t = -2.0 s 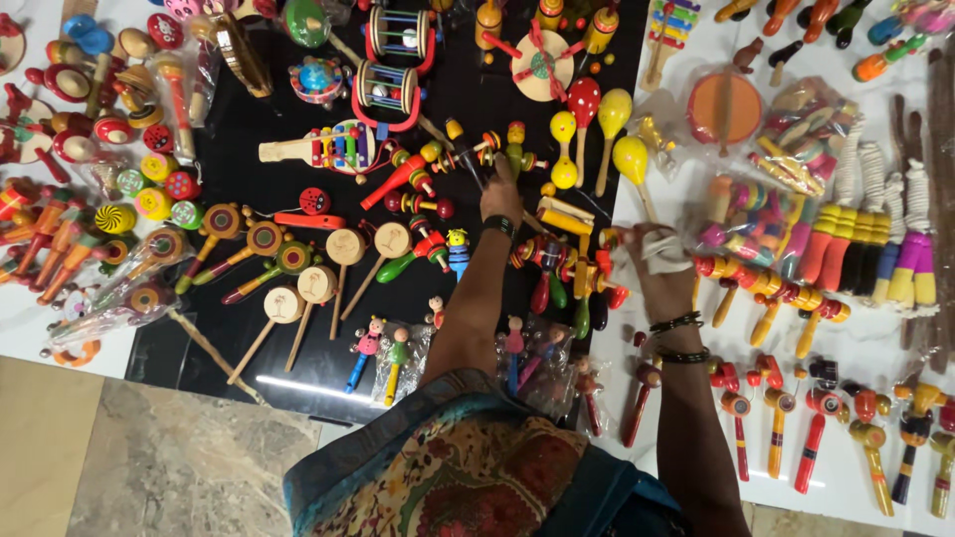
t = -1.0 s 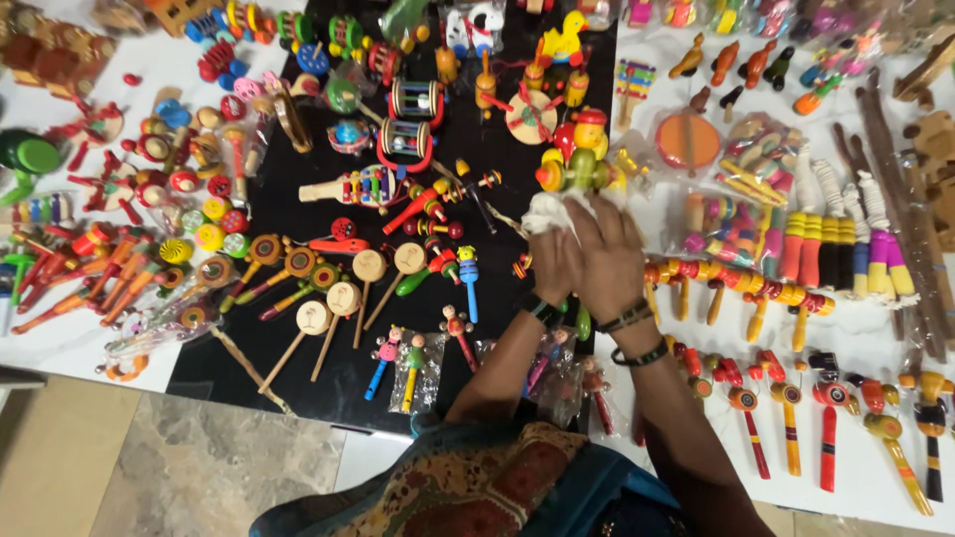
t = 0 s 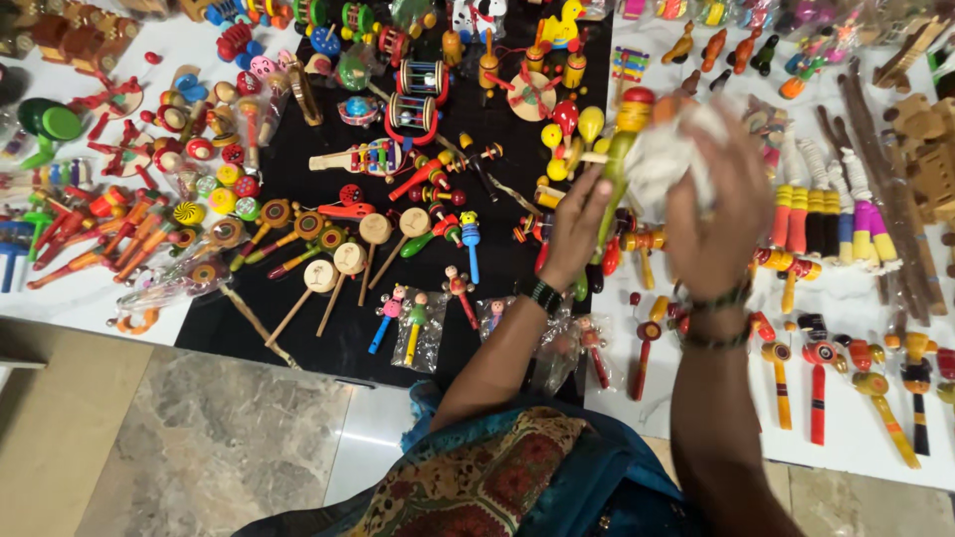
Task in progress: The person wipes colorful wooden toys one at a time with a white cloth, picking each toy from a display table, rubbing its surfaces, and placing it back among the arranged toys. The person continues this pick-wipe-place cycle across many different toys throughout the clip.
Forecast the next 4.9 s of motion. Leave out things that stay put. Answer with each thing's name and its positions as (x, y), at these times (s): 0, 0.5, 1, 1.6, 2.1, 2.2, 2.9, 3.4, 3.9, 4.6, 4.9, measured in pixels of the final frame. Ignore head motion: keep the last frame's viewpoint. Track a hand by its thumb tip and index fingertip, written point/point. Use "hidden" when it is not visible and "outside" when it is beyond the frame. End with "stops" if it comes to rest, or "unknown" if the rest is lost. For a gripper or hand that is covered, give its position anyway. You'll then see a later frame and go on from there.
white cloth: (666, 161) (701, 133) (620, 199) (659, 234) (655, 232) (662, 230) (780, 207) (605, 239) (667, 241) (657, 262) (641, 263)
green wooden doll rattle with red hat: (619, 158) (633, 166) (588, 147) (648, 166) (622, 187) (610, 179) (636, 175) (622, 157) (635, 162) (632, 183) (612, 179)
left hand: (607, 189)/(613, 170) (608, 197)/(628, 185) (578, 191)/(590, 172) (637, 209)/(629, 159) (616, 206)/(618, 162) (597, 195)/(602, 154) (619, 201)/(624, 150) (620, 211)/(614, 159) (650, 220)/(651, 168) (644, 224)/(618, 150) (635, 221)/(597, 149)
right hand: (691, 179)/(691, 136) (722, 99)/(704, 115) (613, 212)/(629, 162) (657, 215)/(641, 209) (656, 238)/(654, 229) (658, 241)/(677, 217) (756, 226)/(828, 175) (594, 235)/(624, 180) (634, 226)/(705, 178) (640, 243)/(703, 194) (632, 268)/(648, 210)

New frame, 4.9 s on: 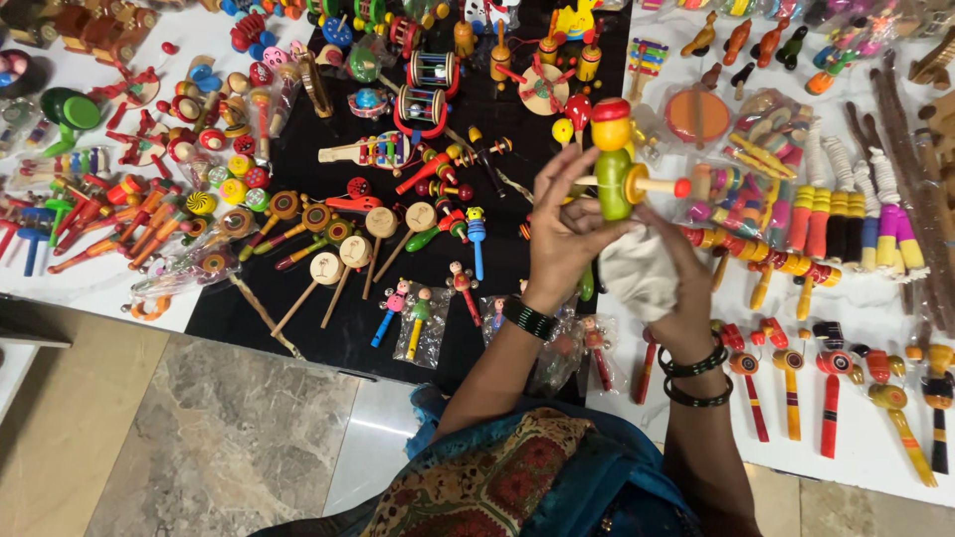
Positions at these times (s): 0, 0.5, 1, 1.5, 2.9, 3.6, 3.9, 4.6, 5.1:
white cloth: (639, 268) (647, 276) (615, 259) (601, 261) (482, 245) (436, 252) (461, 222) (468, 209) (460, 224)
green wooden doll rattle with red hat: (615, 179) (640, 175) (610, 187) (602, 190) (515, 198) (527, 203) stops
red wooden doll rattle with bells: (461, 283) (461, 283) (461, 283) (461, 283) (461, 283) (475, 242) (479, 208) (503, 186) (499, 165)
left hand: (633, 225)/(595, 149) (605, 198)/(595, 150) (598, 204)/(579, 192) (563, 216)/(539, 187) (413, 211)/(414, 208) (421, 206)/(435, 201) (425, 178)/(454, 174) (403, 155)/(469, 148) (403, 172)/(399, 105)
right hand: (629, 274)/(649, 213) (628, 265)/(627, 247) (603, 242)/(625, 213) (586, 259)/(599, 242) (465, 234)/(480, 215) (429, 241)/(452, 224) (462, 198)/(489, 196) (449, 200)/(496, 161) (482, 210)/(477, 182)

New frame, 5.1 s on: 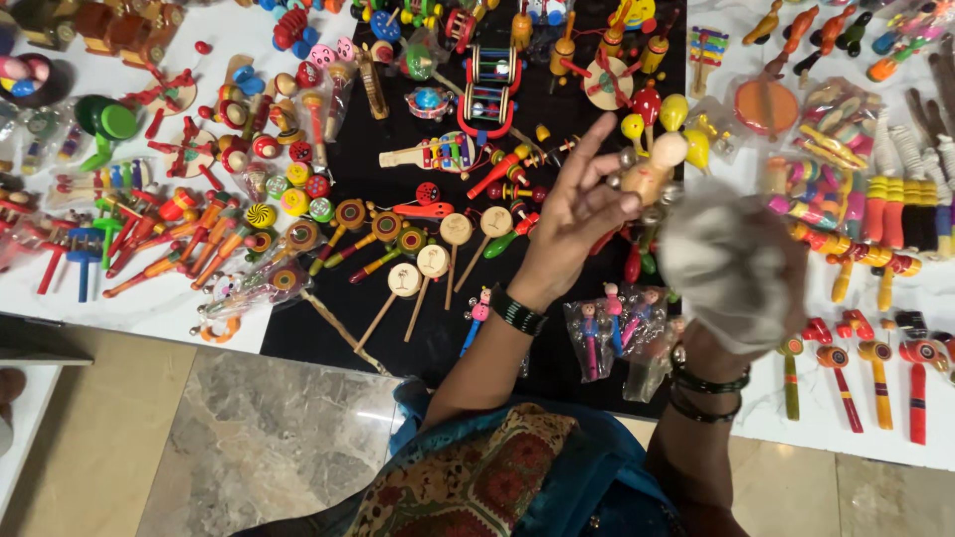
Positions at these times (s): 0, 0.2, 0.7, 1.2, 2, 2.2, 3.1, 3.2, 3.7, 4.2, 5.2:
white cloth: (728, 265) (762, 246) (576, 296) (616, 295) (630, 293) (760, 265) (716, 132) (701, 158) (586, 244) (565, 291) (583, 238)
red wooden doll rattle with bells: (646, 179) (656, 190) (626, 168) (621, 181) (599, 174) (609, 176) (614, 182) (603, 179) (588, 169) (558, 248) (573, 208)
left hand: (627, 205)/(612, 130) (637, 219)/(636, 148) (592, 189)/(593, 146) (585, 197)/(600, 164) (595, 220)/(607, 196) (587, 220)/(609, 202) (583, 226)/(604, 201) (578, 221)/(599, 199) (580, 207)/(579, 189) (522, 202)/(518, 186) (485, 188)/(482, 174)
right hand: (768, 253)/(750, 221) (692, 211)/(774, 199) (563, 310)/(587, 263) (599, 279)/(631, 236) (653, 275)/(671, 258) (759, 273)/(854, 252) (736, 110)/(701, 94) (723, 141)/(688, 122) (565, 234)/(576, 206) (552, 271)/(560, 260) (577, 226)/(589, 209)

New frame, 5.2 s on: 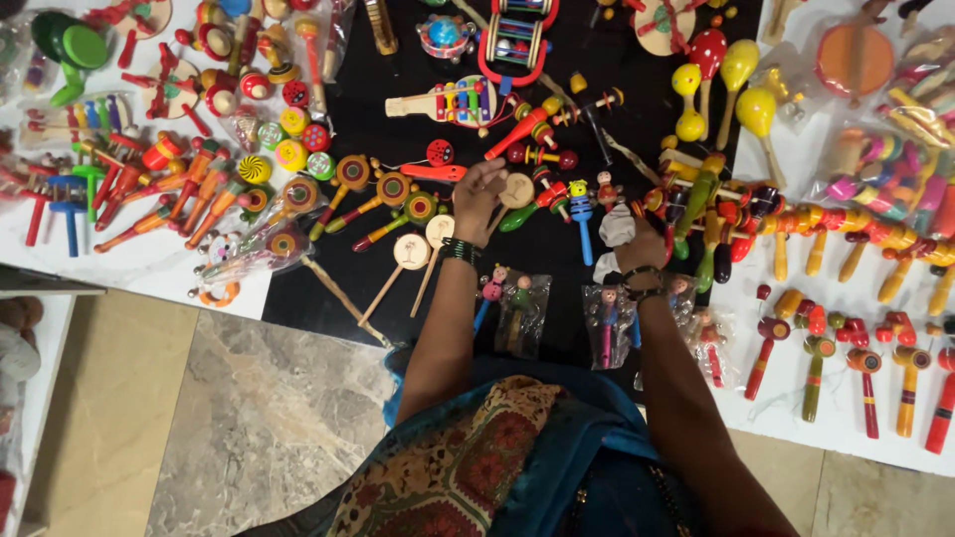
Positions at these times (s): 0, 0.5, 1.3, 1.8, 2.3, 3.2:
white cloth: (615, 233) (579, 245) (594, 273) (724, 277) (645, 295) (730, 330)
blue and yellow bee rattle: (580, 207) (582, 208) (616, 187) (671, 197) (683, 178) (686, 190)
left hand: (507, 170)/(505, 151) (542, 171)/(541, 155) (605, 225)/(621, 203) (638, 250)/(650, 196) (638, 252)/(641, 190) (640, 288)/(645, 218)
right hand: (610, 218)/(626, 199) (585, 261)/(599, 201) (591, 270)/(612, 236) (753, 270)/(765, 236) (608, 299)/(668, 249) (699, 320)/(866, 300)

